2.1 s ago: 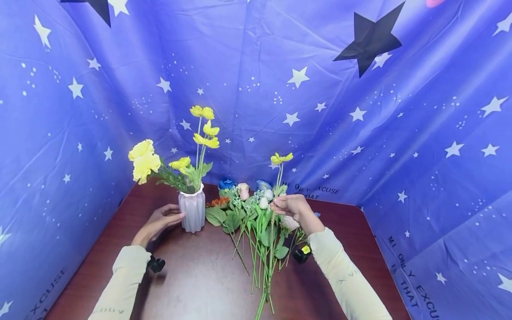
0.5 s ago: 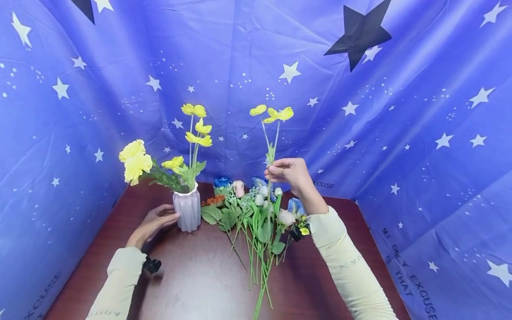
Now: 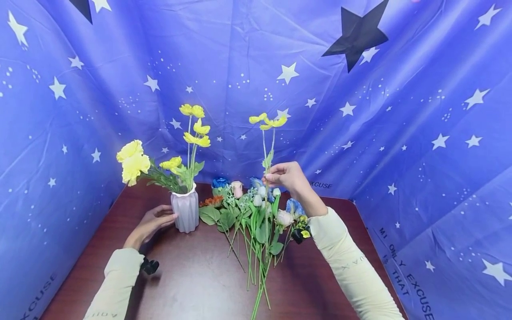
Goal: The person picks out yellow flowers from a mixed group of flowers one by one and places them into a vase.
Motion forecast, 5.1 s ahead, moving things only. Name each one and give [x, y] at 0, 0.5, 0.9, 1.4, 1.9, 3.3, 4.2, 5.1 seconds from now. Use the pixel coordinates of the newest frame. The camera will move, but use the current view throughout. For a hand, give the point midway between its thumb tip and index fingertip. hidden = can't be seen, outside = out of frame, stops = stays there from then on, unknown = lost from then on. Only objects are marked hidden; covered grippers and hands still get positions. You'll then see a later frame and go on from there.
yellow poppy stem: [268, 163] [264, 169] [255, 181] [259, 167] [266, 137] [250, 124] [214, 141] [192, 161]
right hand: [272, 176] [272, 179] [266, 190] [266, 177] [271, 147] [251, 135] [218, 148] [200, 171]

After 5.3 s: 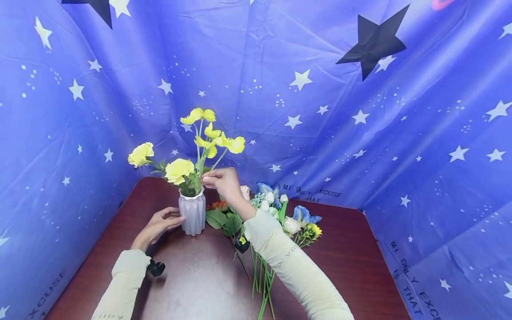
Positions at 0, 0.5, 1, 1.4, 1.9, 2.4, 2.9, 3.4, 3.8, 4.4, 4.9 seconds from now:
right hand: [208, 178] [206, 177] [209, 179] [220, 180] [257, 177] [295, 195] [307, 230] [311, 245] [306, 247] [302, 250] [301, 249]

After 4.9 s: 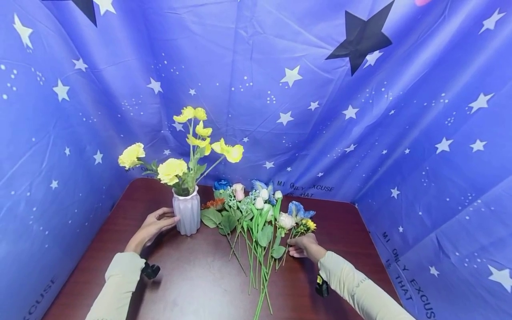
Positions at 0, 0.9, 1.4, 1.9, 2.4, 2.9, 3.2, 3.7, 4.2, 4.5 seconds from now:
yellow sunflower stem: [299, 232] [299, 231] [300, 231] [300, 229] [300, 227] [301, 225] [300, 218] [302, 203] [298, 190] [299, 178]
right hand: [296, 245] [295, 248] [296, 247] [296, 245] [298, 243] [302, 243] [302, 237] [302, 219] [302, 209] [305, 198]

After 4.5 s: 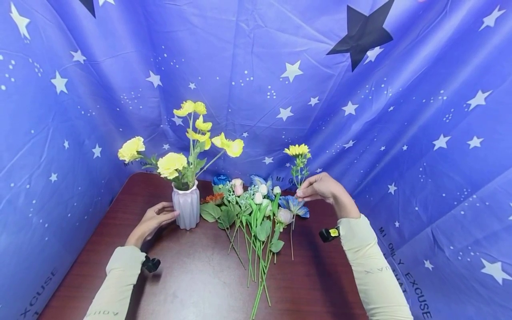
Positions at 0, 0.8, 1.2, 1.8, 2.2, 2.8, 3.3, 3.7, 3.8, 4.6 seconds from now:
yellow sunflower stem: [299, 173] [327, 126] [322, 112] [257, 111] [225, 124] [201, 147] [193, 156] [191, 158] [191, 158] [185, 163]
right hand: [304, 194] [320, 150] [308, 139] [249, 138] [223, 146] [204, 165] [200, 174] [198, 177] [198, 177] [194, 184]

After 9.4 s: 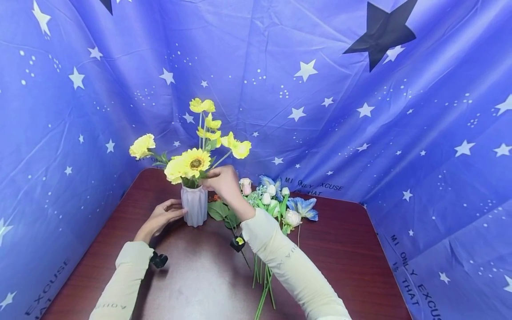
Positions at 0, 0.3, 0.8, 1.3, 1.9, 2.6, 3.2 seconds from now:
left hand: [191, 207] [191, 207] [190, 207] [190, 207] [189, 205] [145, 185] [196, 198]
right hand: [205, 181] [202, 180] [201, 183] [204, 187] [209, 189] [263, 184] [302, 185]

